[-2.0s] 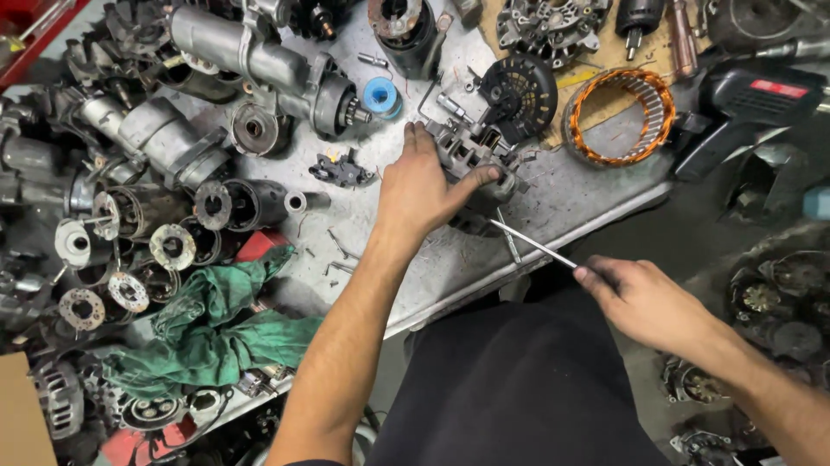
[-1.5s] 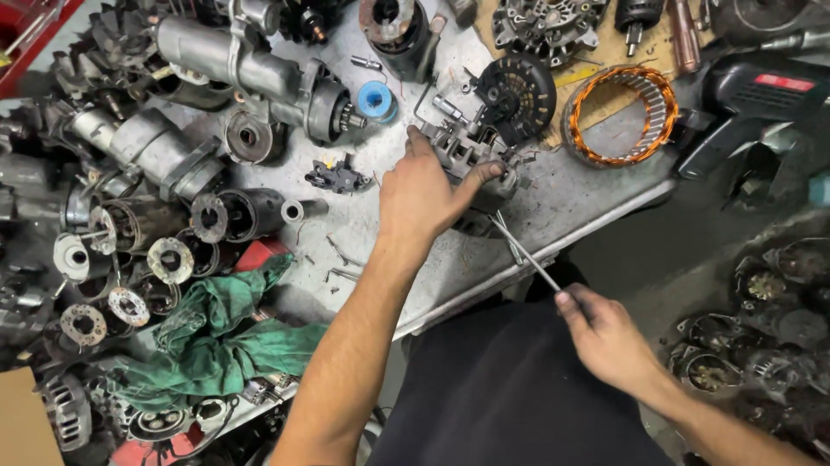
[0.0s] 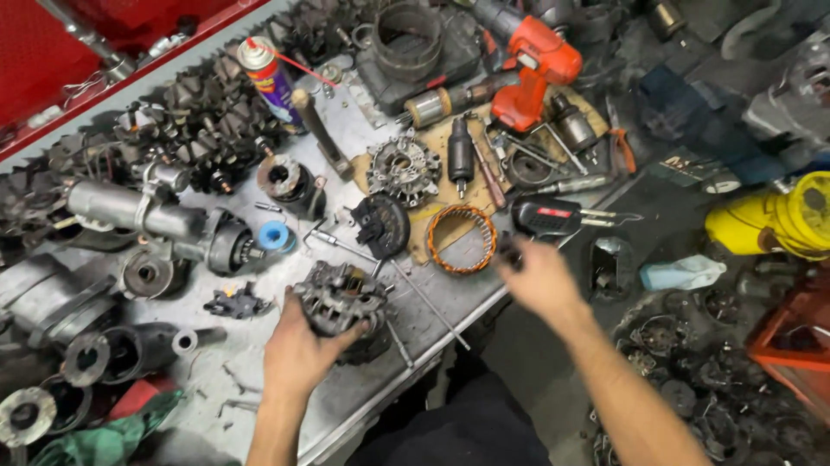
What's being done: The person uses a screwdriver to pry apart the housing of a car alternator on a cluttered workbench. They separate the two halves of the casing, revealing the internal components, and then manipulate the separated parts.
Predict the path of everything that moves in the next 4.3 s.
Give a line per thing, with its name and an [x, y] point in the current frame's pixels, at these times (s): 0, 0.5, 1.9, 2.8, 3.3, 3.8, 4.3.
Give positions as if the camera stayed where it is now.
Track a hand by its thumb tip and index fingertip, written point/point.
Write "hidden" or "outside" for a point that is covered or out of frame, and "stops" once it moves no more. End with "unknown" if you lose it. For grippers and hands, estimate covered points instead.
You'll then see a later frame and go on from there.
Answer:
alternator rear housing with stator: [342, 296] [338, 290] [306, 327] hidden hidden [317, 280] [298, 300]
alternator front housing with rotor: [361, 344] [361, 335] [340, 358] hidden hidden hidden [324, 331]
long screwdriver with dark handle: hidden hidden hidden outside outside outside [444, 245]
left hand: [364, 328]/[289, 291] [356, 328]/[305, 293] [330, 364]/[263, 330] unknown
right hand: [501, 265]/[504, 253] [506, 194]/[515, 194] [402, 362]/[402, 330] [125, 12]/outside outside outside [449, 271]/[440, 252]

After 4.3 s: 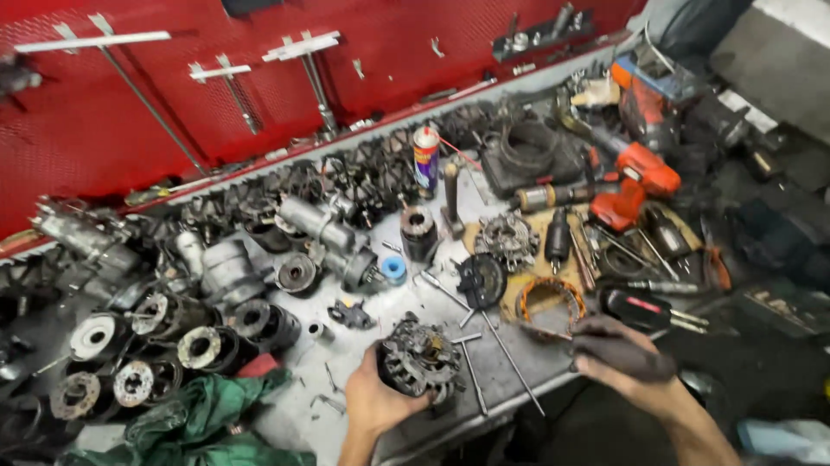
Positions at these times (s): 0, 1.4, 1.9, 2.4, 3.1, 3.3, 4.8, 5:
alternator rear housing with stator: [419, 357] [442, 401] [442, 401] [436, 397] [437, 401] [434, 401] [441, 395] [446, 387]
alternator front housing with rotor: [434, 395] [440, 452] [440, 453] [440, 446] [442, 452] [438, 449] [437, 440] [438, 434]
long screwdriver with dark handle: [590, 343] outside outside outside outside outside outside [497, 463]
left hand: [427, 396]/[380, 345] [449, 428]/[399, 379] [454, 425]/[392, 376] [456, 417]/[391, 381] [451, 434]/[385, 384] [450, 432]/[382, 386] [412, 389]/[398, 375] [418, 426]/[410, 374]
right hand: [578, 371]/[570, 350] outside outside outside outside outside outside outside

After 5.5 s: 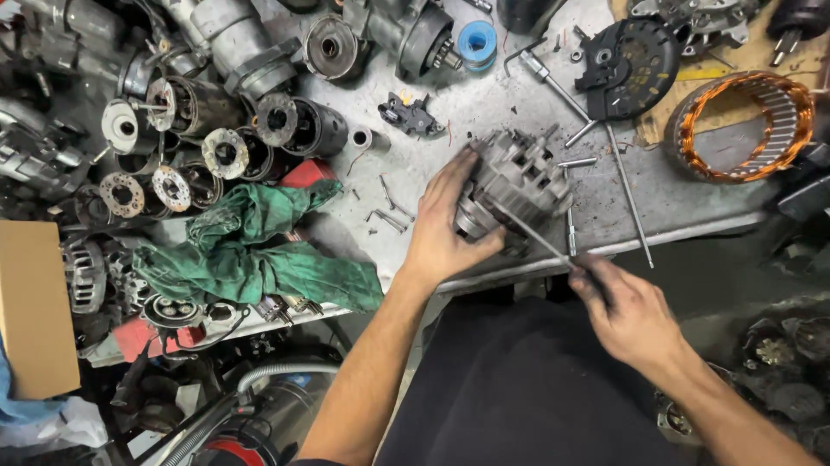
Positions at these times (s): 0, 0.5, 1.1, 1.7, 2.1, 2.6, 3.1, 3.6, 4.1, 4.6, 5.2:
alternator rear housing with stator: [521, 176] [578, 111] [590, 106] [590, 106] [590, 106] [590, 106] [590, 106] [590, 106] [595, 93] [622, 215] [604, 250]
alternator front housing with rotor: [486, 224] [489, 208] [470, 227] [479, 227] [483, 224] [487, 218] [482, 219] [485, 217] [476, 239] [463, 244] [463, 244]
long screwdriver with dark handle: [568, 263] [601, 221] [640, 250] outside outside outside stops
small yellowish bearing cap: hidden [526, 157] [486, 196] [490, 201] [494, 197] hidden hidden hidden [438, 146] stops
left hand: [498, 234]/[473, 155] [489, 241]/[460, 170] [454, 267]/[420, 223] [464, 274]/[428, 232] [481, 281]/[428, 231] [507, 268]/[455, 197] [501, 274]/[457, 221] [492, 231]/[460, 209] [483, 275]/[471, 262] [491, 208]/[586, 210] [499, 250]/[642, 248]
right hand: [582, 282]/[583, 257] [611, 246]/[615, 222] [642, 282]/[651, 254] [786, 29]/outside outside [484, 183]/[500, 173] unknown

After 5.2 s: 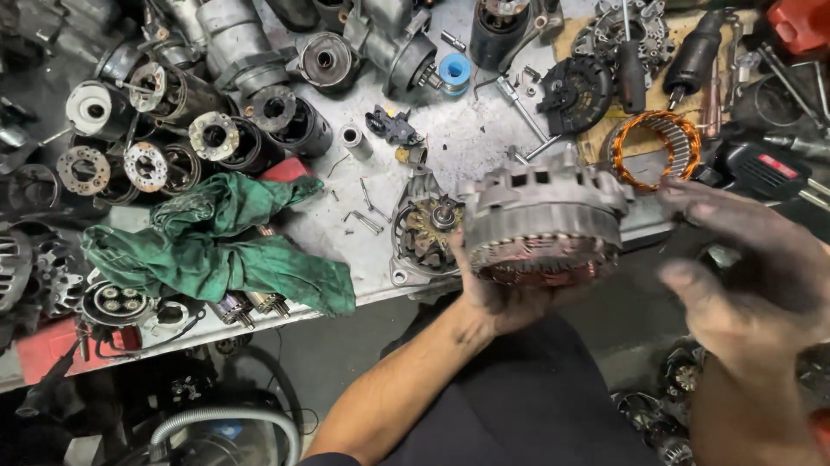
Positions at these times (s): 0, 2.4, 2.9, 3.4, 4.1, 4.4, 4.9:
alternator rear housing with stator: [545, 227] [626, 344] [654, 357] [592, 192] [558, 200] [569, 217] [624, 253]
left hand: [461, 223]/[573, 220] [518, 379]/[507, 269] [561, 419]/[529, 292] [498, 222]/[474, 148] [530, 280]/[458, 155] [540, 316]/[470, 151] [615, 341]/[589, 178]

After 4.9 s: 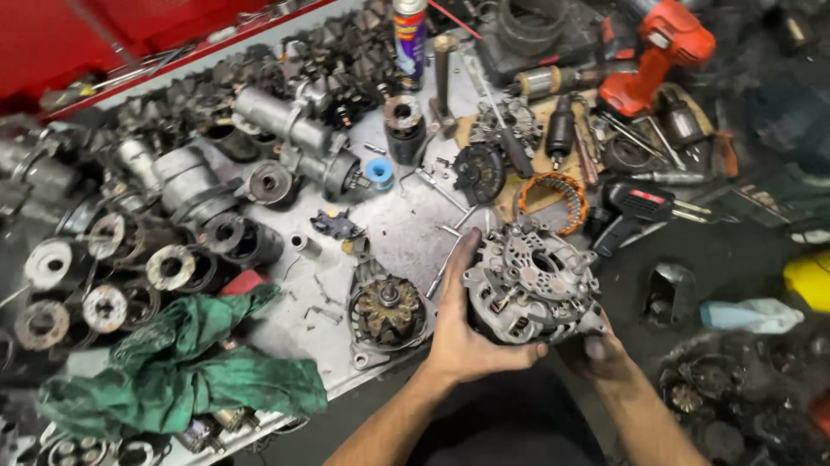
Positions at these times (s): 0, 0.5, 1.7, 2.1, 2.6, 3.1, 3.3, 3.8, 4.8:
alternator rear housing with stator: [532, 285] [563, 316] [549, 356] [555, 384] [555, 383] [552, 383] [549, 385] [547, 376] [532, 382]
left hand: [541, 357]/[478, 233] [516, 294]/[519, 250] [495, 319]/[503, 333] [523, 396]/[540, 374] [539, 388]/[546, 364] [520, 377]/[519, 356] [511, 371]/[516, 357] [512, 344]/[517, 342] [496, 372]/[512, 353]
right hand: [582, 334]/[563, 280] [624, 340]/[598, 312] [618, 351]/[560, 291] [620, 357]/[542, 310] [598, 328]/[519, 315] [578, 313]/[517, 314] [565, 316]/[511, 318] [548, 290]/[520, 307] [540, 281]/[490, 298]

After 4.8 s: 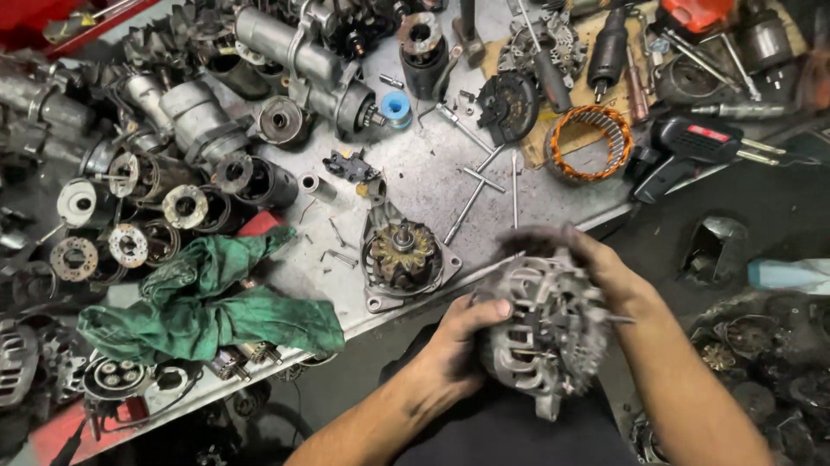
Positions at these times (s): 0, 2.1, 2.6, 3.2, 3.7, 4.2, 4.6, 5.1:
alternator rear housing with stator: [545, 326] [485, 354] [483, 353] [484, 355] [486, 360] [488, 352] [493, 345] [496, 349]
long screwdriver with dark handle: [539, 53] [572, 237] [511, 243] [379, 255] [327, 264] [342, 278] [253, 313] [150, 334]
left hand: [506, 314]/[527, 295] [460, 321]/[480, 314] [464, 322]/[483, 317] [469, 324]/[488, 319] [476, 327]/[494, 323] [471, 319]/[491, 313] [469, 297]/[492, 304] [472, 297]/[500, 300]
right hand: [567, 222]/[510, 237] [632, 168]/[654, 188] unknown

